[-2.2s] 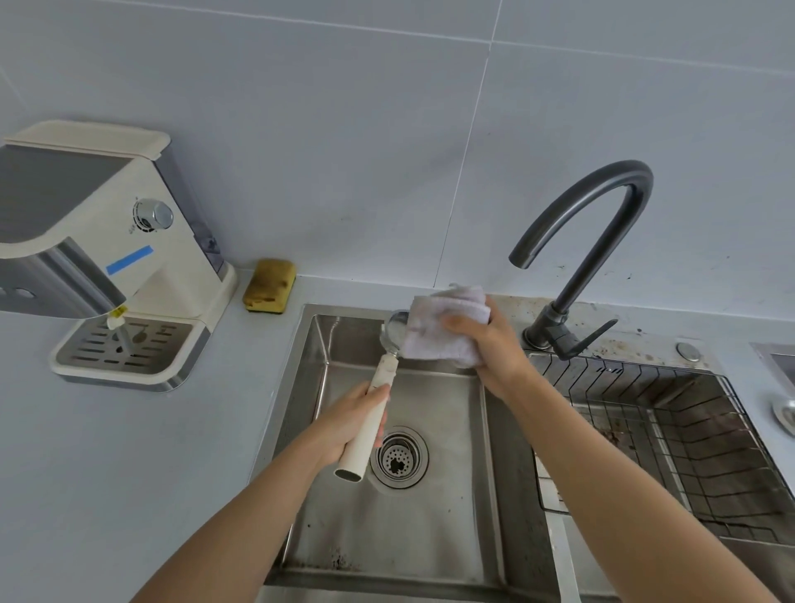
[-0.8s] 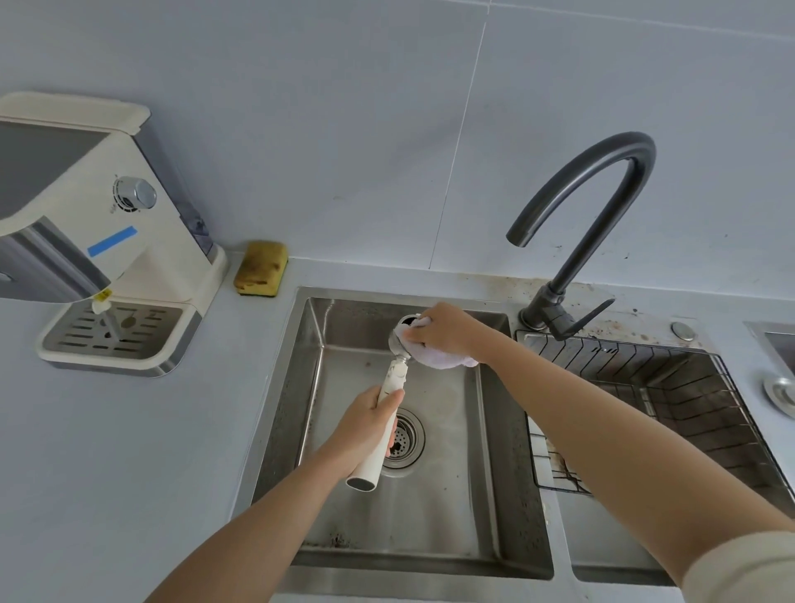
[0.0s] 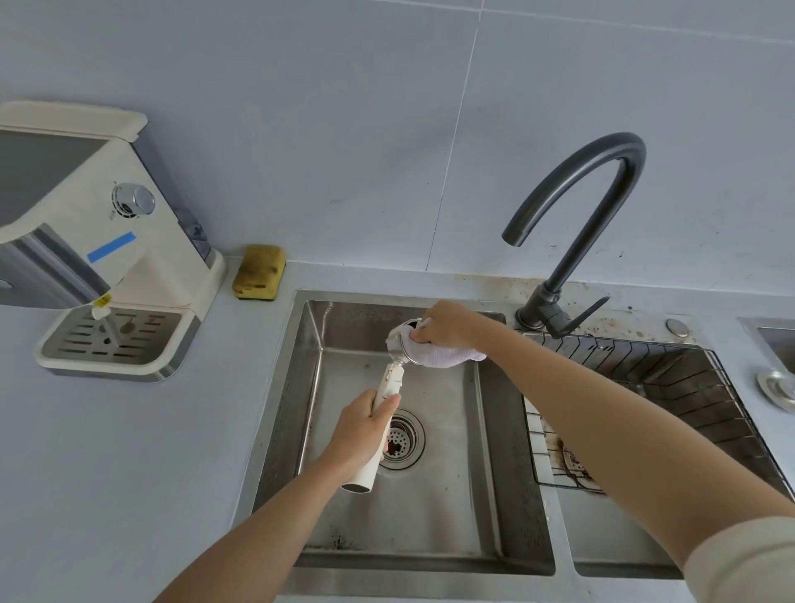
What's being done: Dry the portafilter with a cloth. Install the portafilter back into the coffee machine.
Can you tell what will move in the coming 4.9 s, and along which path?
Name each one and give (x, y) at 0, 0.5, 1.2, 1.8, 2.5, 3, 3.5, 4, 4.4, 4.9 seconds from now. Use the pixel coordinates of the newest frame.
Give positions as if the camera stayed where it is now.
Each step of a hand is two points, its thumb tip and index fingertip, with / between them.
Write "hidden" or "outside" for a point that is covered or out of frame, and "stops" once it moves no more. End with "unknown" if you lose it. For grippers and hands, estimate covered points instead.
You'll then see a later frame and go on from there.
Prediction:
portafilter with cream handle: (386, 394) (380, 390) (341, 375) (336, 353) (337, 351) (322, 396) (237, 482) (30, 499) outside outside
pale lilac cloth: (435, 349) (424, 341) (404, 290) (378, 277) (390, 275) stops
left hand: (397, 395)/(388, 415) (392, 390)/(381, 406) (351, 370)/(351, 390) (345, 346)/(344, 363) (361, 357)/(351, 362) (330, 432)/(330, 418) (239, 517)/(212, 525) outside outside outside
right hand: (412, 329)/(430, 338) (412, 322)/(414, 341) (400, 295)/(390, 283) (388, 281)/(394, 258) (368, 307)/(399, 271) (346, 377)/(360, 329) (273, 462)/(298, 396) (62, 476)/(119, 417) outside outside

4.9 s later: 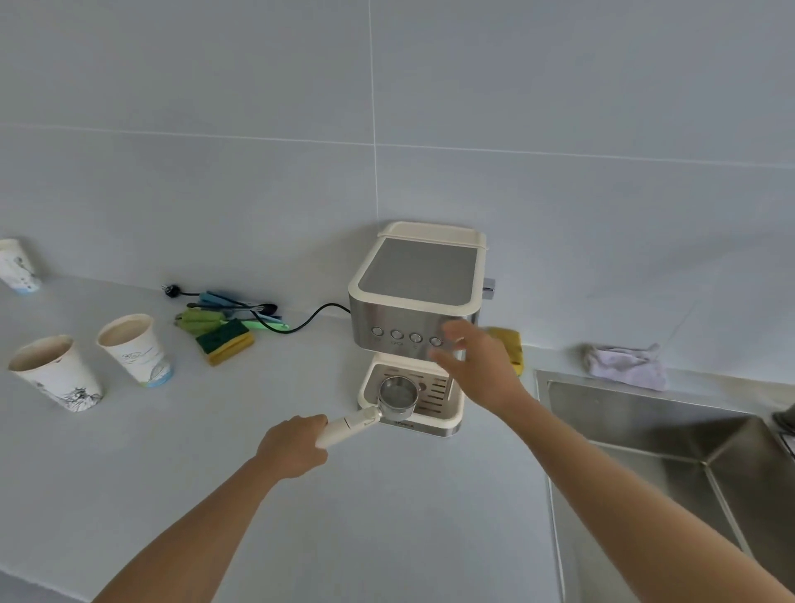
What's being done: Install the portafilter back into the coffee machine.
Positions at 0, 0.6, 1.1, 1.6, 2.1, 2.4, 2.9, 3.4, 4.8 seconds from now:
portafilter with cream handle: (355, 423) (356, 365) (360, 360) (362, 361) (374, 370) (377, 374) (375, 379) (387, 384) (386, 395)
left hand: (323, 445)/(318, 429) (334, 382)/(329, 373) (345, 371)/(346, 364) (349, 370)/(348, 364) (366, 387)/(356, 383) (375, 393)/(367, 391) (381, 403)/(384, 391) (393, 409)/(397, 395) (367, 404)/(355, 379)
right hand: (431, 348)/(443, 329) (442, 282)/(443, 297) (439, 283)/(443, 293) (439, 288)/(452, 301) (442, 286)/(448, 292) (441, 287)/(447, 290) (443, 285)/(449, 290) (439, 282)/(446, 298) (463, 410)/(487, 379)

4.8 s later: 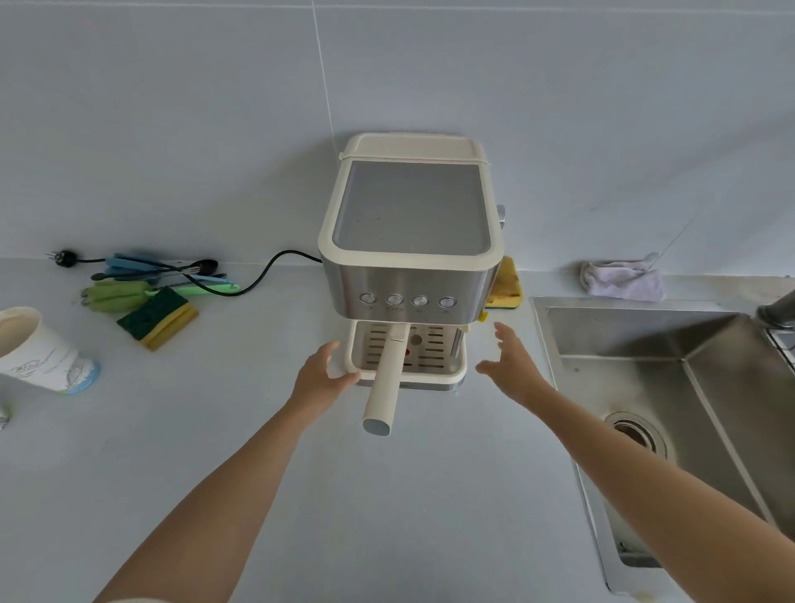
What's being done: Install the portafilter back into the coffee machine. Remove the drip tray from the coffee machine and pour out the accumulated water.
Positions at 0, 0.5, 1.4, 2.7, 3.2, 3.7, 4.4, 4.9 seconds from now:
cream drip tray with red float: (407, 358) (410, 361) (412, 399) (496, 562) stops
slotted metal drip tray grate: (410, 347) (412, 354) (413, 392) (497, 556) (496, 555) (496, 555) (491, 454) (490, 453)
left hand: (361, 375)/(338, 345) (387, 378)/(367, 341) (388, 446)/(352, 372) outside/(423, 499) (492, 595)/(481, 526) (493, 601)/(480, 535) (479, 490)/(475, 439) (476, 477)/(473, 438)
right hand: (473, 365)/(493, 324) (429, 393)/(452, 337) (443, 435)/(464, 356) outside/(564, 506) (508, 600)/(496, 536) outside/(501, 539) (512, 491)/(501, 439) (509, 485)/(496, 436)

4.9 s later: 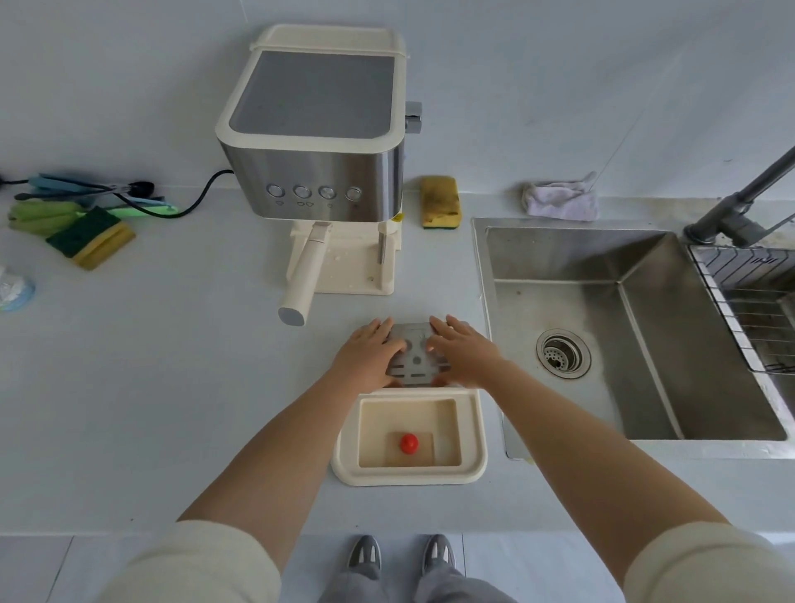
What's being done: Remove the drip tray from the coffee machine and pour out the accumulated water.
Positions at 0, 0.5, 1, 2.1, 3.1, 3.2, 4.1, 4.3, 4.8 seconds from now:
cream drip tray with red float: (409, 436) (409, 436) (408, 439) (442, 422) (688, 303) (695, 300) (680, 301) (672, 301) (662, 302)
left hand: (401, 373)/(402, 343) (392, 370)/(391, 329) (369, 476)/(342, 391) (392, 468)/(385, 358) (661, 337)/(614, 261) (670, 332)/(619, 259) (672, 297)/(625, 250) (668, 283)/(624, 243) (672, 259)/(611, 235)
right hand: (429, 378)/(422, 339) (439, 375)/(438, 328) (446, 451)/(467, 368) (471, 482)/(502, 393) (736, 351)/(732, 285) (758, 345)/(727, 284) (730, 331)/(703, 308) (720, 329)/(679, 315) (696, 323)/(664, 327)

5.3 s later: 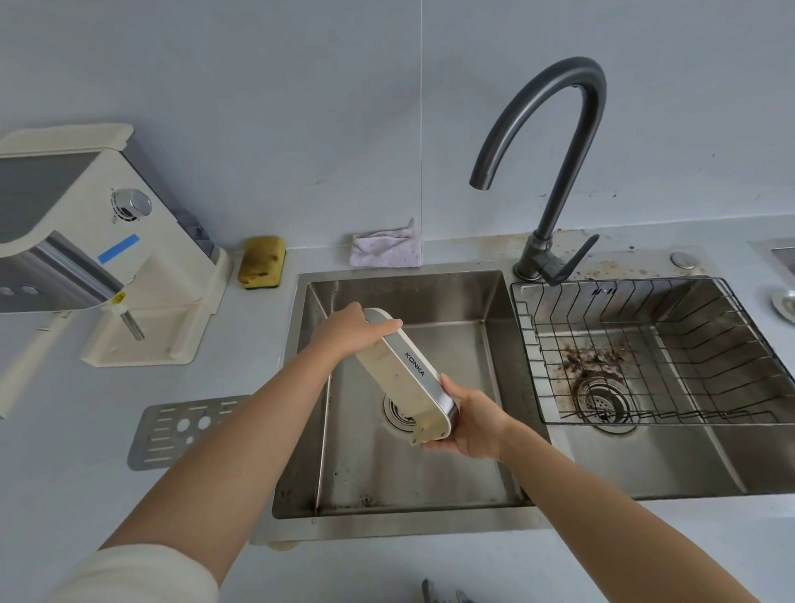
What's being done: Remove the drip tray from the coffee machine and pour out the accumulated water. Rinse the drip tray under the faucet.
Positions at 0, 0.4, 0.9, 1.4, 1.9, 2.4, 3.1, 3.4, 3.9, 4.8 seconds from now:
cream drip tray with red float: (405, 372) (401, 378) (411, 354) (424, 346) (465, 317) (470, 309) (463, 315) (459, 313) (449, 310) (445, 307)
dark faucet lever handle: (578, 256) (578, 256) (578, 256) (578, 256) (578, 256) (581, 255) (584, 253) (587, 252) (584, 254) (606, 230)
left hand: (400, 319)/(359, 307) (392, 317)/(352, 315) (381, 302)/(360, 308) (383, 351)/(385, 339) (425, 324)/(424, 316) (431, 317)/(428, 305) (425, 324)/(424, 314) (421, 322)/(421, 313) (411, 321)/(409, 312) (404, 319)/(404, 307)
right hand: (433, 380)/(416, 400) (431, 375)/(413, 407) (436, 373)/(445, 365) (449, 390)/(480, 319) (552, 274)/(571, 271) (591, 219)/(560, 257) (580, 236)/(564, 255) (579, 239)/(559, 254) (578, 243)/(559, 262) (500, 298)/(494, 296)

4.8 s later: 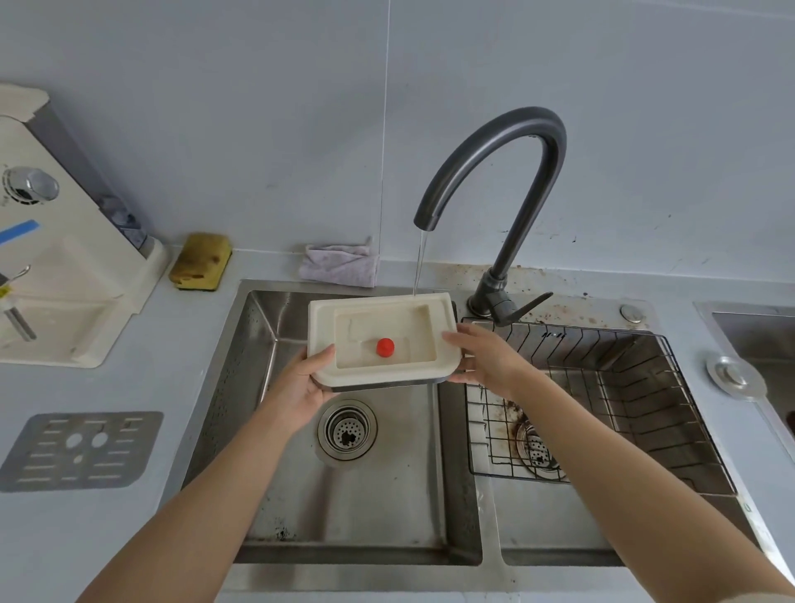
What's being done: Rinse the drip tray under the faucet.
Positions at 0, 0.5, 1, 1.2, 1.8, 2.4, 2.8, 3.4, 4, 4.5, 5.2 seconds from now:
cream drip tray with red float: (384, 341) (410, 337) (431, 328) (435, 321) (458, 336) (467, 327) (453, 314) (432, 308) (389, 317) (374, 306) (363, 297)
left hand: (338, 349)/(339, 336) (353, 331)/(368, 333) (372, 315)/(387, 319) (375, 307)/(389, 308) (396, 324)/(413, 327) (405, 310)/(421, 310) (390, 301)/(406, 295) (378, 312)/(390, 304) (332, 328)/(346, 320) (319, 324)/(333, 316) (314, 339)/(335, 316)
right hand: (442, 338)/(438, 334) (466, 348)/(465, 331) (487, 342)/(485, 325) (493, 337)/(494, 315) (519, 350)/(514, 331) (527, 346)/(531, 320) (513, 330)/(519, 299) (495, 310)/(503, 281) (448, 309)/(448, 288) (431, 292)/(430, 270) (422, 269)/(414, 250)

